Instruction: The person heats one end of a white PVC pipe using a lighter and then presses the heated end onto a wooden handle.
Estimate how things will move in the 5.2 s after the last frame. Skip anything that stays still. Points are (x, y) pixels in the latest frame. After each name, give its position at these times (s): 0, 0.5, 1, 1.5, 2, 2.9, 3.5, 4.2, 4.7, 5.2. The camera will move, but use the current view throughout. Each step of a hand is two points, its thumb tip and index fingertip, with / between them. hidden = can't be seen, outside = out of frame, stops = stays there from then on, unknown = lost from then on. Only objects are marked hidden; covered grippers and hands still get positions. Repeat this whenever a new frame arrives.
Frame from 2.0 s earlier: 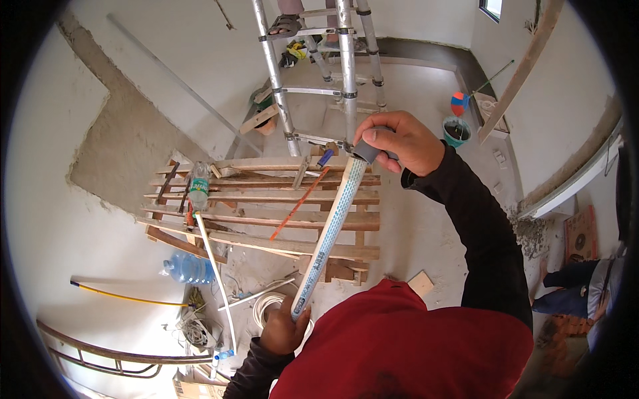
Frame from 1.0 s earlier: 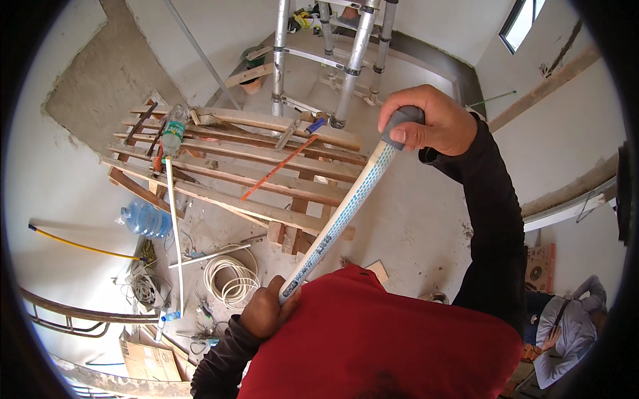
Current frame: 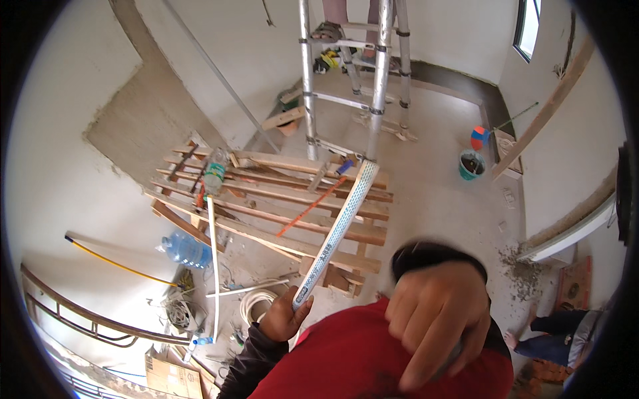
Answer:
long white PVC pipe with blue print: (336, 234) (322, 215) (324, 212) (327, 211) (327, 211) (335, 215) (334, 220) (332, 229) (351, 193) (353, 194)
gray PVC elbow fitting: (452, 354) (470, 394) (477, 383) (470, 377) (473, 371) (378, 222) (388, 171) (378, 174) (381, 175) (378, 180)
left hand: (314, 301)/(306, 298) (308, 288)/(302, 277) (310, 282)/(302, 272) (312, 281)/(306, 271) (312, 280)/(306, 268) (315, 278)/(301, 276) (323, 282)/(309, 283) (336, 252)/(331, 248) (358, 195)/(351, 204) (360, 195)/(349, 207)
right hand: (465, 367)/(413, 368) outside outside outside outside (387, 217)/(379, 207) (383, 176)/(396, 174) (377, 177)/(385, 170) (379, 178)/(388, 172) (393, 178)/(389, 173)

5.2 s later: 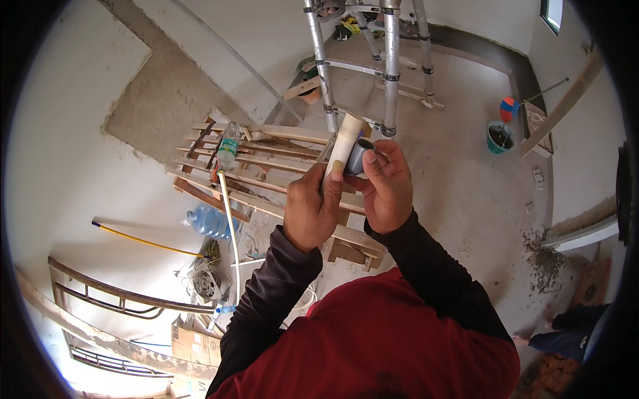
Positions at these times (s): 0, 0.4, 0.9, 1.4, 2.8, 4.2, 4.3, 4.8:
long white PVC pipe with blue print: (334, 170) (335, 168) (335, 167) (336, 167) (252, 169) (320, 242) (322, 237) (343, 218)
gray PVC elbow fitting: (358, 156) (357, 157) (356, 158) (357, 159) hidden (294, 179) stops
left hand: (338, 171)/(333, 184) (337, 171)/(332, 187) (337, 169)/(332, 189) (337, 169)/(333, 189) (252, 171)/(262, 190) (386, 132)/(380, 140) (387, 134)/(379, 142) (390, 147)/(379, 147)
right hand: (372, 153)/(373, 146) (370, 151)/(373, 147) (370, 150)/(372, 144) (371, 150)/(373, 144) (293, 192)/(285, 186) (445, 148)/(443, 164) (438, 142)/(438, 157) (417, 150)/(422, 162)

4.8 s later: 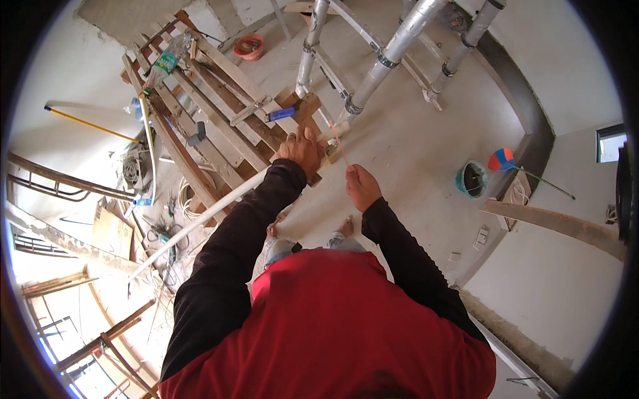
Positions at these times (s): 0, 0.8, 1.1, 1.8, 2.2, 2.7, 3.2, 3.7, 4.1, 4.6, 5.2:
orange hacksaw blade: (339, 146) (331, 151) (331, 148) (330, 148) (327, 145) (330, 148) (320, 127) (332, 151) (322, 132) (335, 155) (327, 142)
right hand: (348, 166)/(347, 180) (341, 163)/(340, 177) (340, 162)/(340, 178) (340, 161)/(342, 176) (339, 159)/(341, 173) (339, 161)/(338, 175) (335, 151)/(336, 166) (340, 162)/(341, 175) (337, 155)/(338, 170) (343, 167)/(343, 181) (338, 159)/(339, 174)

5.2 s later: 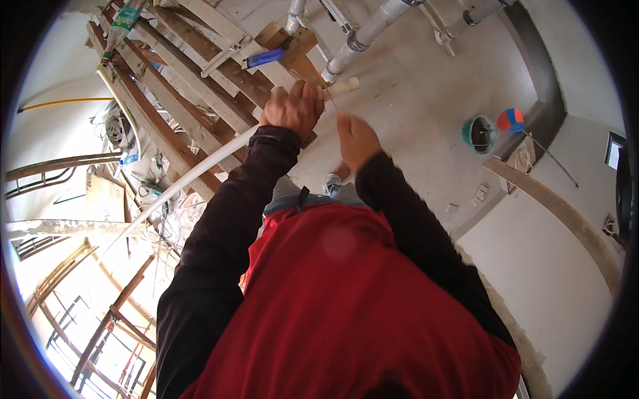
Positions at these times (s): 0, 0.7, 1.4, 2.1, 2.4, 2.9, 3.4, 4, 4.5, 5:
long white PVC pipe with blue print: (207, 164) (210, 162) (211, 161) (211, 162) (213, 159) (213, 160) (213, 159) (219, 157) stops
orange hacksaw blade: (326, 92) (331, 100) (337, 112) (341, 122) (334, 106) (324, 83) (332, 104) (334, 116) (328, 101) (315, 77)
right hand: (340, 115)/(340, 130) (341, 119)/(340, 132) (346, 125)/(344, 138) (348, 132)/(348, 148) (344, 123)/(344, 138) (340, 116)/(341, 129) (342, 119)/(342, 137) (347, 135)/(346, 151) (336, 114)/(337, 130) (333, 103)/(335, 120)

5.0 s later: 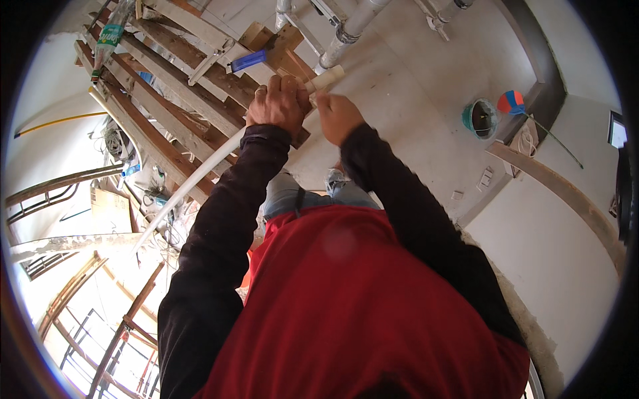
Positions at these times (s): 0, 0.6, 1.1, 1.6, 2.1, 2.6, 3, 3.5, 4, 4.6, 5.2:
orange hacksaw blade: (302, 74) (322, 100) (303, 71) (322, 103) (301, 75) (316, 97) (309, 86) (309, 89) (310, 89) (323, 104) (318, 101)
left hand: (302, 87)/(293, 87) (298, 85)/(290, 86) (298, 87)/(292, 86) (295, 85)/(288, 89) (296, 83)/(288, 88) (292, 80)/(283, 89) (293, 85)/(286, 92) (291, 83)/(285, 91) stops
right hand: (322, 99)/(326, 115) (330, 111)/(332, 128) (323, 103)/(325, 116) (332, 116)/(332, 130) (318, 101)/(323, 115) (328, 116)/(331, 128) (320, 106)/(326, 122) (323, 109)/(326, 122) (325, 116)/(327, 125) stops

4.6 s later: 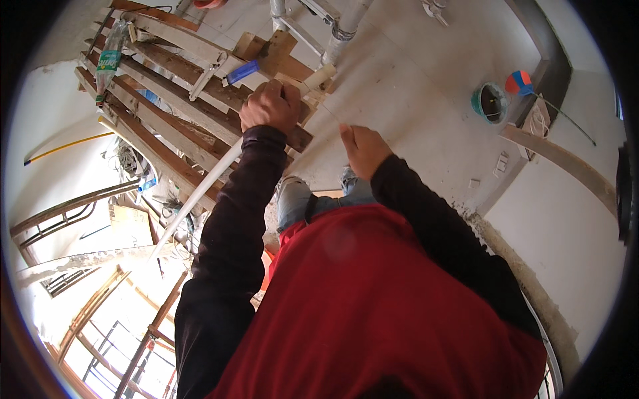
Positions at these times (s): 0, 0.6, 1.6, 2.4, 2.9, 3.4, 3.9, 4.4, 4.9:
long white PVC pipe with blue print: (219, 169) (217, 168) (214, 168) (209, 169) (204, 173) (204, 169) (279, 87) (207, 163) (142, 212)
orange hacksaw blade: (321, 103) (315, 101) (311, 94) (297, 81) (305, 92) (390, 154) (423, 184) (419, 145) hidden
left hand: (284, 83)/(277, 92) (283, 83)/(277, 93) (277, 81)/(273, 91) (278, 77)/(271, 88) (275, 72)/(269, 82) (280, 72)/(269, 86) (292, 83)/(279, 74) (216, 150)/(212, 152) (173, 107)/(159, 97)
right hand: (330, 116)/(334, 128) (327, 115)/(331, 127) (322, 108)/(328, 122) (314, 99)/(322, 113) (314, 103)/(322, 117) (346, 114)/(348, 128) (423, 192)/(418, 202) (421, 157)/(414, 169) (406, 124)/(402, 130)

